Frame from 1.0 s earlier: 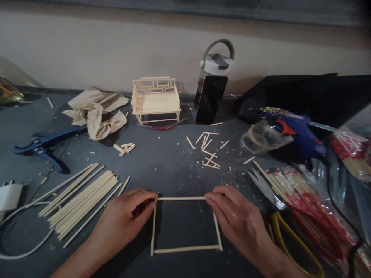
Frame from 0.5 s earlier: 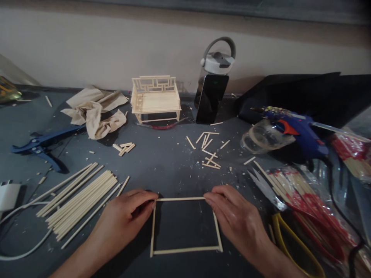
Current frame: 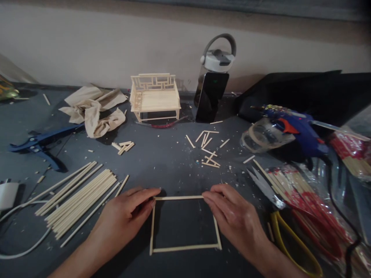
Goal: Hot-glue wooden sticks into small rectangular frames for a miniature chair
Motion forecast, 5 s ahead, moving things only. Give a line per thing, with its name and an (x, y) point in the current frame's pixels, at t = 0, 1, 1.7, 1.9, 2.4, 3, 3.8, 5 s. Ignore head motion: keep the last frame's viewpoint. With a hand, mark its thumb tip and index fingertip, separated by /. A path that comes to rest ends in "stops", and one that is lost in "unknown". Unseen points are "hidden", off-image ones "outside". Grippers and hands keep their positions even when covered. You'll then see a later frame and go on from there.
rectangular wooden stick frame: (185, 224) (185, 223) (184, 223) (184, 223) (185, 223) (184, 223) (183, 224) (185, 213)
short flat wooden stick piece: (152, 227) (153, 227) (152, 228) (152, 228) (152, 228) (151, 228) (149, 228) (150, 210)
left hand: (151, 202)/(161, 194) (157, 202)/(159, 192) (156, 201)/(161, 199) (156, 201)/(162, 199) (156, 202)/(162, 200) (156, 201)/(159, 202) (158, 200)/(161, 195) (163, 186)/(158, 198)
right hand: (212, 198)/(202, 196) (214, 198)/(207, 194) (212, 196)/(204, 196) (212, 196)/(205, 197) (212, 196)/(203, 196) (211, 197)/(203, 198) (209, 197)/(205, 202) (220, 192)/(213, 194)

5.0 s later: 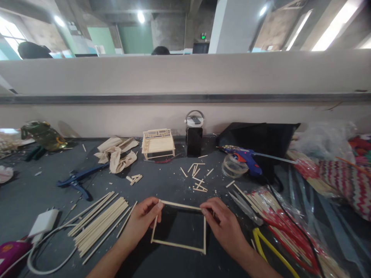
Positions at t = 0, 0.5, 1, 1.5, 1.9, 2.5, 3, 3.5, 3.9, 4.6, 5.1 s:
rectangular wooden stick frame: (180, 225) (180, 226) (181, 227) (182, 228) (189, 236) (193, 240) (196, 241) stops
short flat wooden stick piece: (155, 222) (155, 222) (156, 222) (157, 223) (164, 234) (169, 240) (171, 242) (171, 242) (171, 243) (171, 241) (171, 244)
left hand: (164, 202)/(161, 214) (163, 202)/(161, 213) (165, 203)/(163, 212) (166, 205)/(164, 215) (173, 213)/(171, 221) (176, 221)/(176, 226) (178, 226)/(178, 230) (179, 227)/(178, 232) (178, 226)/(178, 232) (178, 225)/(178, 231) (179, 230)/(178, 235)
right hand: (205, 208)/(201, 210) (202, 210)/(199, 207) (204, 209)/(202, 214) (209, 205)/(206, 208) (217, 206)/(206, 198) (181, 223)/(176, 223) (183, 225)/(178, 227) (185, 225)/(179, 228) (185, 225)/(179, 229) (185, 224)/(181, 232) (184, 220)/(180, 226)

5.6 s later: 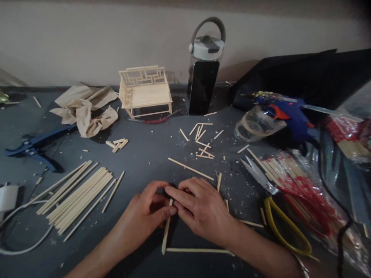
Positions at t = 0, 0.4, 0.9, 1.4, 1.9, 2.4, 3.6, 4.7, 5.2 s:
rectangular wooden stick frame: (198, 226) (199, 227) (200, 227) (198, 228) (198, 234) (197, 233) (207, 237) (209, 238) (217, 251)
short flat wooden stick piece: (168, 226) (167, 228) (168, 231) (167, 231) (166, 234) (165, 232) (162, 216) (162, 219) (177, 211)
left hand: (177, 206)/(171, 190) (174, 207)/(171, 182) (174, 209)/(172, 182) (176, 209)/(172, 183) (176, 213)/(176, 186) (175, 208)/(176, 191) (167, 193)/(164, 189) (172, 200)/(168, 190) (181, 213)/(185, 215)
right hand: (178, 203)/(166, 191) (175, 204)/(170, 202) (172, 206)/(173, 207) (174, 208)/(170, 206) (176, 207)/(176, 212) (178, 196)/(179, 201) (162, 238)/(170, 239) (164, 253)/(177, 242) (183, 206)/(181, 207)

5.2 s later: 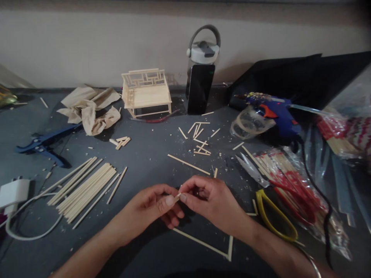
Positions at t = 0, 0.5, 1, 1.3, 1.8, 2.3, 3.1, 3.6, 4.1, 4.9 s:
rectangular wooden stick frame: (210, 230) (210, 230) (210, 230) (210, 230) (210, 230) (210, 230) (210, 230) (210, 230) (205, 223) (205, 227)
short flat wooden stick piece: (176, 199) (181, 208) (184, 206) (172, 207) (164, 189) (166, 209) (163, 209) (155, 186) (167, 185) (176, 198)
left hand: (179, 199)/(183, 203) (189, 209)/(189, 219) (190, 211)/(186, 226) (182, 195)/(186, 205) (166, 183)/(166, 185) (172, 210)/(172, 209) (166, 211)/(168, 210) (159, 182)/(161, 180) (167, 184)/(175, 183) (178, 197)/(185, 206)
right hand: (181, 195)/(179, 196) (189, 200)/(190, 206) (195, 200)/(193, 208) (199, 188)/(194, 195) (179, 210)/(177, 211) (191, 201)/(187, 204) (189, 202)/(187, 204) (204, 188)/(201, 195) (204, 195)/(202, 200) (205, 206)/(198, 205)

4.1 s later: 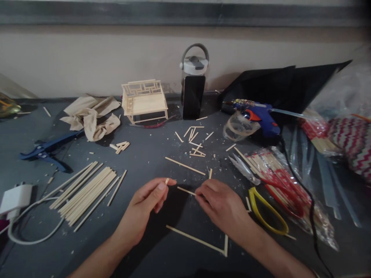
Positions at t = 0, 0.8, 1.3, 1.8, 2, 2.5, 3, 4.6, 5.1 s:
rectangular wooden stick frame: (202, 221) (200, 224) (200, 225) (200, 227) (199, 230) (200, 222) stops
short flat wooden stick piece: (165, 185) (173, 196) (173, 197) (173, 197) (173, 196) (166, 185) (161, 182) (155, 176) (153, 174)
blue hot glue gun: (261, 115) (261, 115) (261, 115) (261, 115) (261, 115) (261, 115) (261, 115) (287, 160) (267, 156)
left hand: (165, 183)/(172, 183) (175, 195)/(181, 203) (175, 194)/(179, 208) (175, 194)/(178, 206) (174, 194)/(178, 206) (166, 185)/(169, 192) (163, 180)/(168, 185) (156, 179)/(161, 174) (153, 177)/(156, 173)
right hand: (200, 194)/(199, 199) (200, 202)/(193, 201) (201, 204)/(190, 202) (201, 207)/(190, 204) (200, 207)/(188, 203) (198, 196)/(191, 195) (211, 191)/(202, 186) (270, 165)/(249, 153) unknown

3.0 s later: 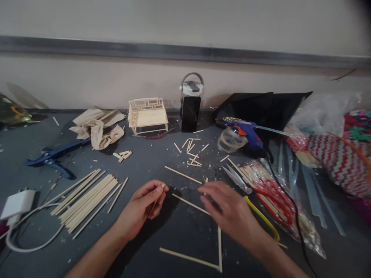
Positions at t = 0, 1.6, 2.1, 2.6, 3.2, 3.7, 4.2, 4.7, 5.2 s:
short flat wooden stick piece: (162, 188) (157, 183) (154, 181) (155, 183) (151, 185) (160, 188) (165, 189) (167, 191) (168, 195)
blue hot glue gun: (246, 130) (265, 168) (249, 164) (235, 161) (212, 175) (229, 174) (208, 184) stops
left hand: (163, 186)/(168, 191) (158, 185)/(162, 181) (155, 183)/(157, 180) (154, 185)/(159, 183) (149, 180)/(161, 181) (160, 189)/(167, 186) (165, 192)/(171, 185) (168, 192)/(171, 196) (170, 197)/(173, 198)
right hand: (206, 196)/(199, 192) (253, 173)/(238, 162) unknown

